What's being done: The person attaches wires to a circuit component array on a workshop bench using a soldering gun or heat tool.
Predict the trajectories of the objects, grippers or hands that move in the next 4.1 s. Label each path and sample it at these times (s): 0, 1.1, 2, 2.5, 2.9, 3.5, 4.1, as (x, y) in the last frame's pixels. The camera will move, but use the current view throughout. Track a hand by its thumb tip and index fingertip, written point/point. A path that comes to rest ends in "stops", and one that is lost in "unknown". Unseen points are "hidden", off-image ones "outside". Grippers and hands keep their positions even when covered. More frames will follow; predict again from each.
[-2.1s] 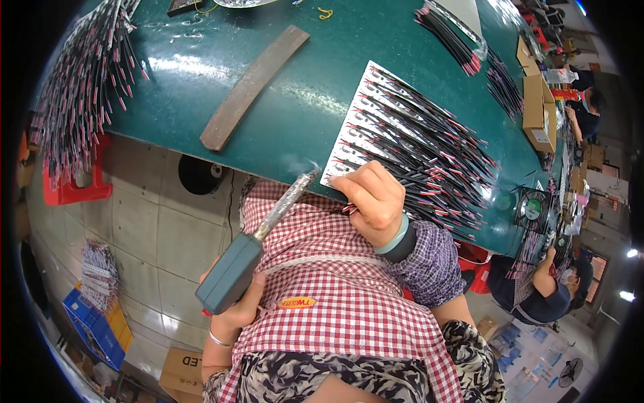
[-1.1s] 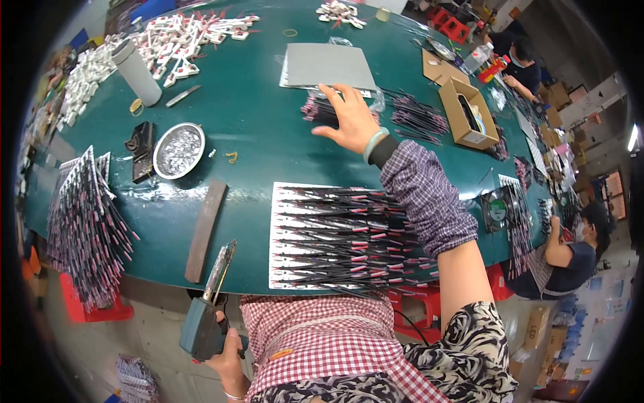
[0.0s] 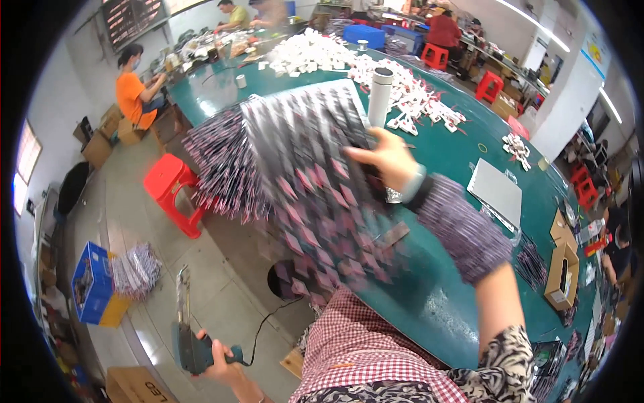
dark green soldering gun: (188, 340) (279, 240) (282, 282) (266, 272) (295, 262) (410, 257) (423, 224)
circuit panel covered with wires: (320, 176) (260, 156) stops
white circuit panel: (496, 191) (510, 183) (428, 285) (434, 290) (434, 290) (434, 279) (438, 279)
flat brown metal bar: (392, 236) (392, 236) (392, 236) (375, 248) (417, 268) (418, 241) (418, 241)
left hand: (216, 343)/(195, 335) (310, 258)/(303, 245) (308, 302)/(291, 277) (291, 286)/(278, 267) (319, 281)/(309, 259) (420, 292)/(415, 253) (420, 262)/(424, 263)
right hand: (344, 152)/(353, 134) (523, 182)/(523, 184) (459, 315)/(442, 306) (359, 264)/(342, 255) (402, 280)/(389, 273) (407, 300)/(409, 275) (516, 246)/(516, 241)

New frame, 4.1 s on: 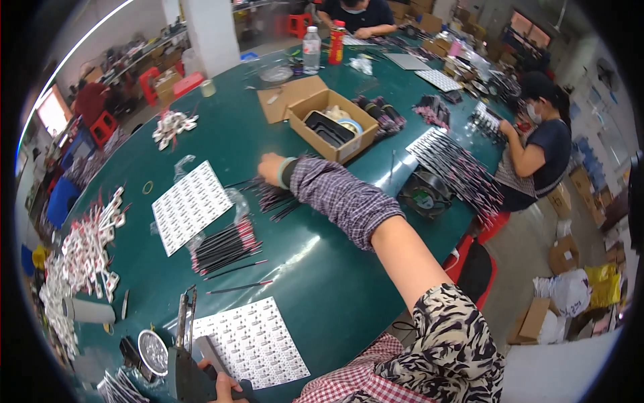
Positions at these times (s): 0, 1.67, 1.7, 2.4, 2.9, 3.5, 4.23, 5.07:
dark green soldering gun: (184, 368) (214, 372) (213, 371) (213, 365) (212, 364) (212, 371) (225, 363) (266, 358)
bunch of black wires with red and blue tips: (270, 186) (315, 243) (314, 245) (326, 249) (321, 256) (309, 270) (313, 297) (312, 301)
left hand: (223, 374)/(224, 374) (247, 381)/(222, 367) (248, 380)/(222, 367) (243, 373)/(222, 361) (244, 372)/(223, 359) (238, 379)/(219, 367) (253, 375)/(233, 358) (280, 366)/(273, 362)
right hand: (269, 177)/(264, 174) (294, 240)/(305, 208) (293, 242)/(305, 207) (297, 248)/(298, 244) (299, 244)/(299, 244) (291, 263)/(288, 260) (308, 300)/(282, 293) (309, 304)/(285, 297)

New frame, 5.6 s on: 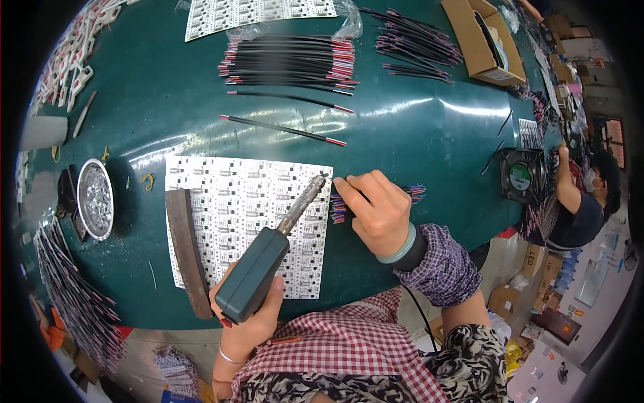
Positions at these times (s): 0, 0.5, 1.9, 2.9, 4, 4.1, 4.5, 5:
dark green soldering gun: (259, 264) (269, 263) (270, 275) (271, 282) (269, 291) stops
bunch of black wires with red and blue tips: (374, 201) (376, 200) (373, 218) (372, 215) (371, 232) stops
left hand: (277, 279)/(268, 265) (280, 280)/(275, 269) (282, 292)/(276, 281) (280, 298)/(276, 287) (280, 306)/(275, 294) stops
right hand: (361, 202)/(342, 179) (364, 200)/(343, 180) (359, 220)/(340, 195) (359, 218)/(339, 196) (358, 234)/(337, 211) (358, 234)/(337, 211) (352, 231)/(340, 213) (358, 234)/(337, 212)

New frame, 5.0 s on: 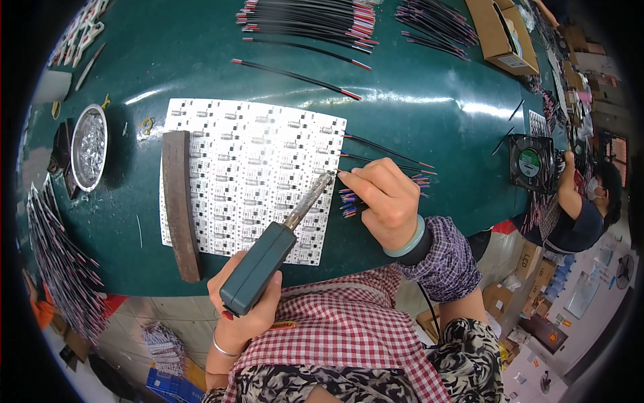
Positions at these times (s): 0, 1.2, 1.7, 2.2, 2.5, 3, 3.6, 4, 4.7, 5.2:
dark green soldering gun: (264, 259) (258, 272) (263, 272) (265, 272) (264, 273) (243, 281) (263, 281) (257, 287) (264, 284) (245, 288)
bunch of black wires with red and blue tips: (382, 193) (379, 212) (380, 211) (380, 207) (380, 207) (377, 224) (374, 227) (375, 227) (375, 225) (375, 220)
left hand: (275, 276)/(269, 263) (272, 288)/(264, 269) (273, 289)/(267, 277) (274, 291)/(268, 277) (273, 291)/(268, 280) (265, 297)/(253, 273) (274, 298)/(267, 285) (270, 301)/(265, 288) (274, 302)/(268, 292) (268, 301)/(256, 282)
right hand: (367, 198)/(347, 170) (363, 214)/(344, 186) (361, 214)/(344, 188) (363, 209)/(346, 187) (361, 210)/(344, 189) (357, 217)/(344, 182) (360, 230)/(340, 205) (360, 230)/(340, 205) (356, 227)/(339, 207) (359, 222)/(339, 201)

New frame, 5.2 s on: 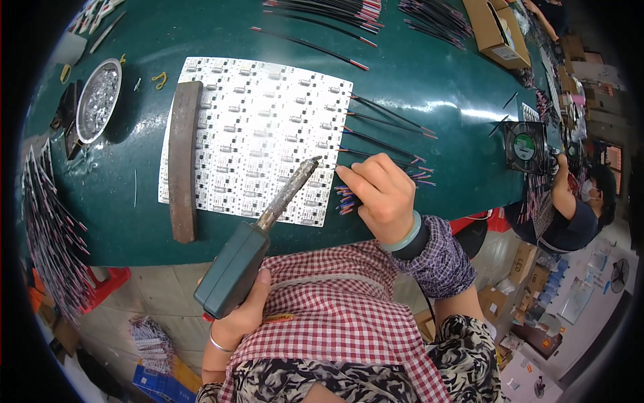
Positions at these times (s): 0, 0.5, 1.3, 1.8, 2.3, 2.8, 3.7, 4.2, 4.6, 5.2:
dark green soldering gun: (240, 259) (242, 257) (258, 259) (260, 260) (261, 260) (256, 264) (257, 263) (263, 262) (244, 270) (242, 272)
bunch of black wires with red and blue tips: (379, 187) (378, 196) (378, 201) (377, 201) (378, 200) (378, 201) (377, 200) (378, 197) (378, 197) (374, 214)
left hand: (265, 276)/(253, 252) (266, 277)/(253, 249) (271, 276)/(265, 261) (269, 280)/(264, 268) (271, 278)/(266, 268) (268, 281)/(263, 270) (269, 280)/(264, 266) (271, 277)/(266, 267) (264, 281)/(257, 268) (265, 286)/(254, 270)
right hand: (363, 192)/(344, 166) (363, 193)/(344, 152) (363, 201)/(344, 174) (364, 203)/(343, 175) (362, 201)/(343, 174) (362, 201)/(344, 175) (364, 201)/(344, 175) (363, 197)/(344, 176) (363, 197)/(343, 177) (360, 212)/(342, 184)

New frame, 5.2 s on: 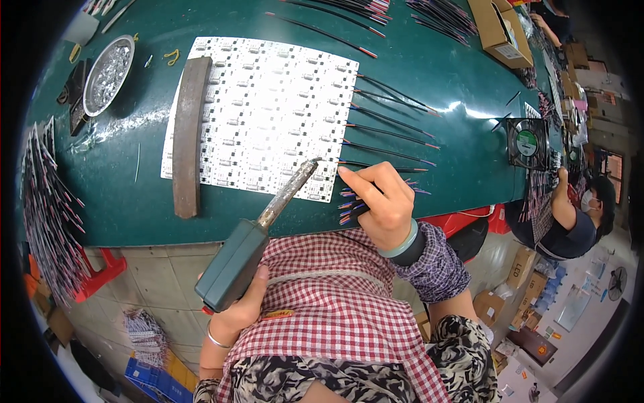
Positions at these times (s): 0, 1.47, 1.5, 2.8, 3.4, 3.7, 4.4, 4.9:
dark green soldering gun: (240, 255) (262, 257) (262, 257) (250, 263) (262, 267) (256, 270) (262, 271) (210, 262)
bunch of black wires with red and blue tips: (378, 199) (378, 199) (378, 199) (374, 216) (371, 220) (372, 220) (371, 217) (396, 214)
left hand: (264, 271)/(254, 254) (269, 276)/(264, 261) (269, 276)/(265, 260) (263, 281)/(257, 263) (268, 282)/(264, 272) (265, 284)/(261, 273) (266, 286)/(261, 276) (241, 275)/(224, 251)
right hand: (364, 199)/(347, 167) (364, 200)/(345, 178) (364, 200)/(345, 178) (360, 212)/(343, 183) (358, 217)/(344, 195) (357, 215)/(342, 196) (359, 214)/(341, 196) (384, 205)/(364, 181)

